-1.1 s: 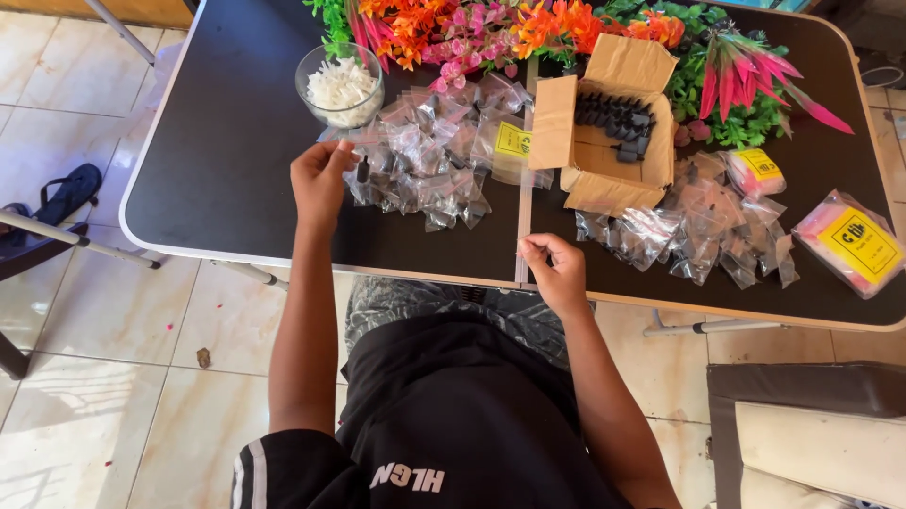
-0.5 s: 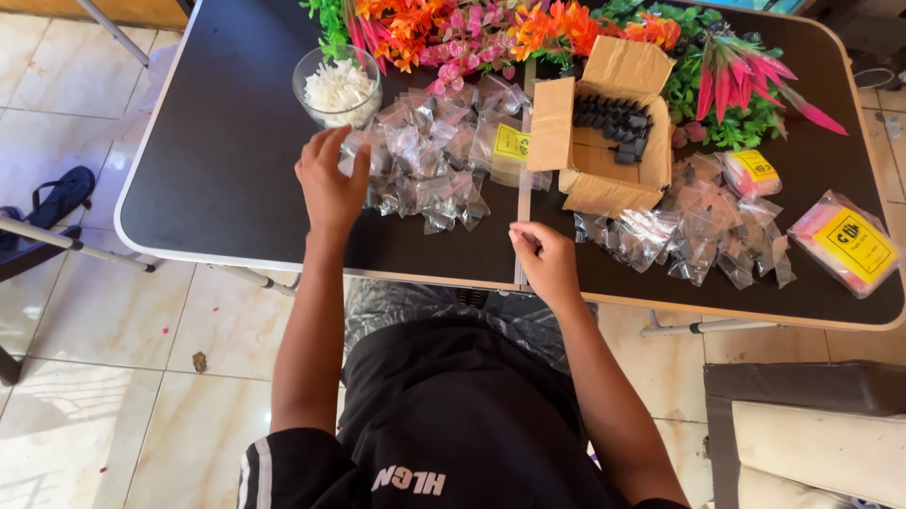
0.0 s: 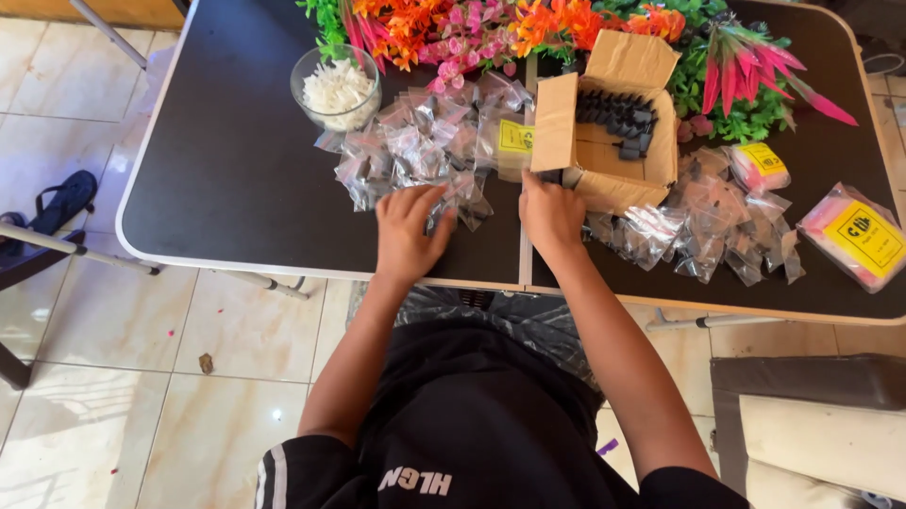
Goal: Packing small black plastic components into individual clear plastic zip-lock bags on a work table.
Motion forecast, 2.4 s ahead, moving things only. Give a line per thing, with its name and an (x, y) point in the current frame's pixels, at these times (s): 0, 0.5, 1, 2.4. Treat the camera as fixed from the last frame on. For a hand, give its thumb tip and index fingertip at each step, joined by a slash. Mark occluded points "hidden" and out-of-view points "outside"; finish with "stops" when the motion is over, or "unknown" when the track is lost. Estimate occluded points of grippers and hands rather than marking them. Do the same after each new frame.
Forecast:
small empty clear zip-lock bag: hidden (497, 197) (514, 242) (506, 222)
left hand: (451, 212)/(446, 190) (502, 226)/(501, 205) (517, 248)/(511, 230) (517, 256)/(501, 242)
right hand: (532, 193)/(527, 176) (519, 207)/(516, 207) (527, 220)/(524, 227) (508, 240)/(511, 243)

